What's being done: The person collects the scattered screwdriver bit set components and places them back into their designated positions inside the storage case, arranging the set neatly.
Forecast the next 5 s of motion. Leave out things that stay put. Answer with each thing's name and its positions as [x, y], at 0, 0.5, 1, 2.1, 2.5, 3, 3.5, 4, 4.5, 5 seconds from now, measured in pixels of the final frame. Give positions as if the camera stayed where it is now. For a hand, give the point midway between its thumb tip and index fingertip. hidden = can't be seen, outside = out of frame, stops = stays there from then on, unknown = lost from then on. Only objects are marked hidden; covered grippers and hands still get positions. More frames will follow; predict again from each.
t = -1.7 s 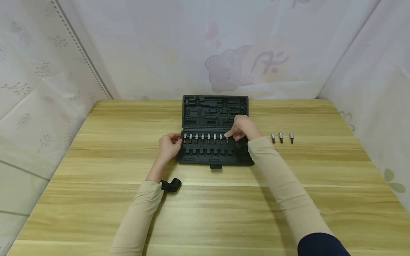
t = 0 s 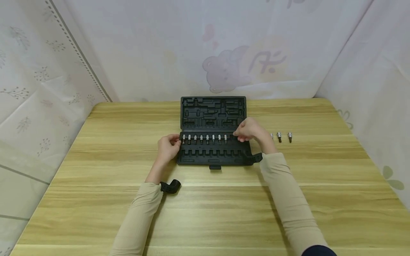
silver and black socket bit: [290, 137] [290, 137] [290, 137] [290, 137] [290, 137] [290, 137] [290, 137] [290, 138] [288, 137] [280, 136]
right hand: [243, 136] [250, 135] [259, 133] [278, 133] [287, 131] [297, 130] [298, 135] [297, 137] [295, 136] [287, 134]

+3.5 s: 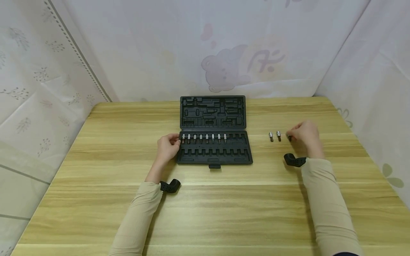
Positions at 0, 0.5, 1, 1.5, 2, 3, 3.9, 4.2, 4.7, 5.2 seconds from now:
silver and black socket bit: [290, 136] [289, 137] [287, 136] [279, 135] [270, 136] [246, 134] [232, 136] stops
right hand: [297, 134] [296, 136] [294, 135] [287, 133] [277, 133] [254, 132] [240, 135] [239, 136] [240, 134] [241, 130]

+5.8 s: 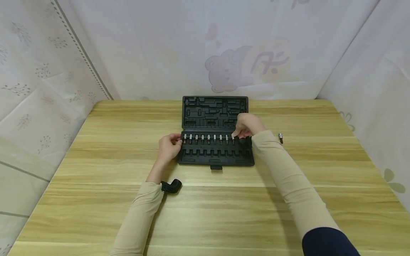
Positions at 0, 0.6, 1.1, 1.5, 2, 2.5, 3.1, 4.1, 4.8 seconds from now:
right hand: [243, 134] [242, 137] [242, 136] [242, 133] [246, 132] [256, 131] [266, 131] [287, 131] [291, 135]

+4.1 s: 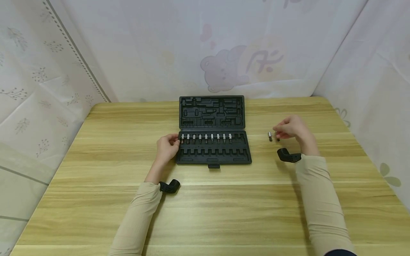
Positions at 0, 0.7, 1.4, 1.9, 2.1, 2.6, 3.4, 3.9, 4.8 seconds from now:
silver and black socket bit: [278, 137] [278, 136] [278, 136] [273, 136] [271, 136] [262, 136] [247, 135] [239, 136] [236, 137]
right hand: [283, 129] [286, 133] [285, 135] [281, 133] [278, 133] [269, 134] [254, 133] [246, 135] [246, 133]

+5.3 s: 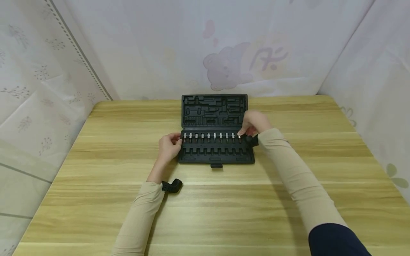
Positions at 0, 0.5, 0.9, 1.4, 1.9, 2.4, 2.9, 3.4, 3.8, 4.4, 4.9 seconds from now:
silver and black socket bit: [273, 136] [273, 136] [273, 136] [273, 136] [273, 136] [273, 136] [273, 136] [274, 136] [274, 136] [271, 136] [264, 136]
right hand: [249, 133] [249, 132] [248, 134] [248, 134] [257, 131] [266, 131] [276, 130] [282, 133] [281, 135] [279, 135] [272, 134]

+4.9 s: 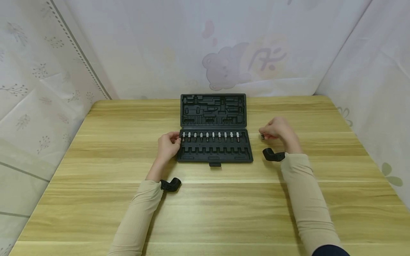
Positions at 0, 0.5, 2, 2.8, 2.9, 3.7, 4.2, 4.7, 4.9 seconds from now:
silver and black socket bit: [262, 135] [254, 135] [244, 136] stops
left hand: [187, 136] [187, 136] [187, 136] [187, 136] [187, 136] [183, 121] [186, 108] stops
right hand: [270, 134] [262, 134] [254, 136] [255, 137] [255, 137] [255, 115] [254, 109] stops

